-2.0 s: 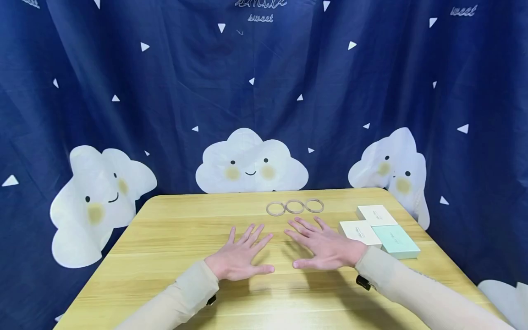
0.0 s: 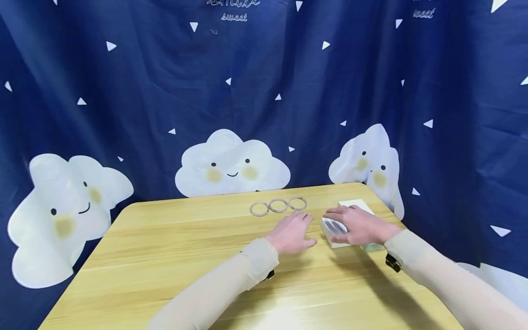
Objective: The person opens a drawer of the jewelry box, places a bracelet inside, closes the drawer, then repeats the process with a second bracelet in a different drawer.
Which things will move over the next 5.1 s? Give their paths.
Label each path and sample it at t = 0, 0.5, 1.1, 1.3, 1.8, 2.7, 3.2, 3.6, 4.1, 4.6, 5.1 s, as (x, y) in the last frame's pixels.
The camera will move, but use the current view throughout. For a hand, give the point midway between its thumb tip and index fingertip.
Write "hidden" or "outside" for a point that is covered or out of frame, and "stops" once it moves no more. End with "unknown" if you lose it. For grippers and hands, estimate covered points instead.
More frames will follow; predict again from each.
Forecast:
white jewelry box: (337, 232) (337, 232) (337, 232) (344, 228) (342, 229) (337, 230) (326, 232) (312, 233) (296, 235) (284, 238) (269, 241)
left hand: (313, 229) (324, 228) (333, 230) (333, 231) (333, 232) (329, 232) (317, 232) (305, 232) (289, 234) (274, 237) (260, 242)
right hand: (326, 228) (337, 228) (342, 231) (342, 230) (341, 230) (336, 230) (326, 231) (313, 231) (297, 233) (283, 236) (268, 240)

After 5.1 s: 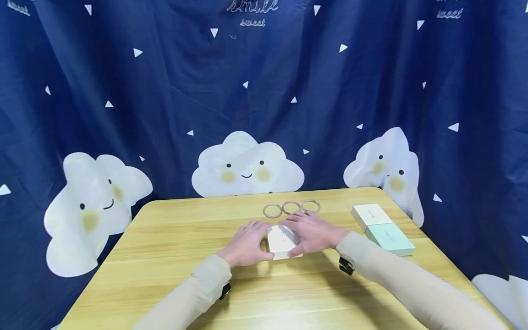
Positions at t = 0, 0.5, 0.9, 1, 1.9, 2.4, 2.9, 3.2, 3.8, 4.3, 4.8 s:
white jewelry box: (283, 241) (270, 244) (262, 245) (261, 245) (255, 244) stops
left hand: (274, 242) (259, 244) (252, 246) (251, 246) (244, 245) (248, 241) (252, 230) stops
right hand: (282, 241) (268, 244) (261, 245) (259, 245) (258, 244) (257, 245) (264, 245) (268, 246) (276, 245) (275, 241) (272, 247)

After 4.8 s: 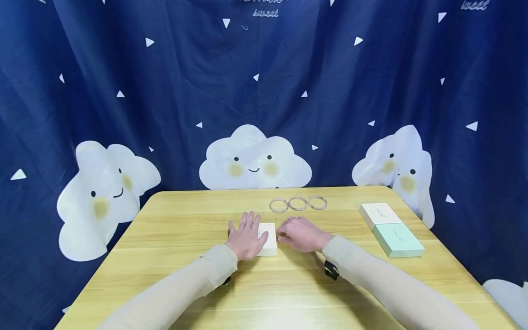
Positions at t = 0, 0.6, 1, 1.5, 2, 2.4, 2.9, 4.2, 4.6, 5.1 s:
right hand: (278, 242) (276, 240) (277, 240) (282, 239) (285, 239) (288, 240) (291, 239) (301, 239) (303, 239) (298, 228)

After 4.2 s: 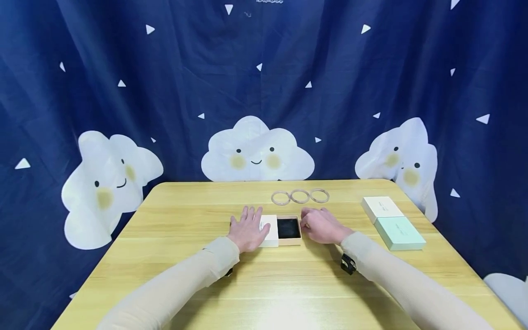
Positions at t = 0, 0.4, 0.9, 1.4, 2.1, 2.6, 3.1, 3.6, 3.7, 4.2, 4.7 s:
right hand: (303, 232) (304, 232) (300, 221) (289, 207) (276, 200) stops

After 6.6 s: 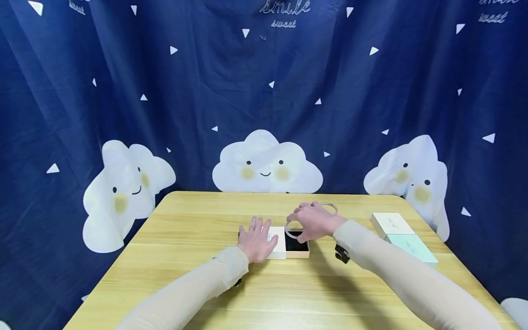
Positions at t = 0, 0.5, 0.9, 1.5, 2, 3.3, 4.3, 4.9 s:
right hand: (292, 233) (294, 237) (295, 240) (292, 243) (291, 242) (289, 240) (299, 242) (302, 242)

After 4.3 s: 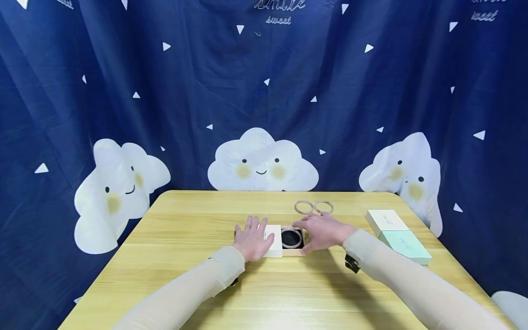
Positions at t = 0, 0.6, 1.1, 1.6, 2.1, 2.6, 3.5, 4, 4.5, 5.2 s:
right hand: (295, 240) (298, 240) (298, 241) (297, 241) (297, 241) (292, 240) (287, 240) (285, 240) (284, 239) (281, 239)

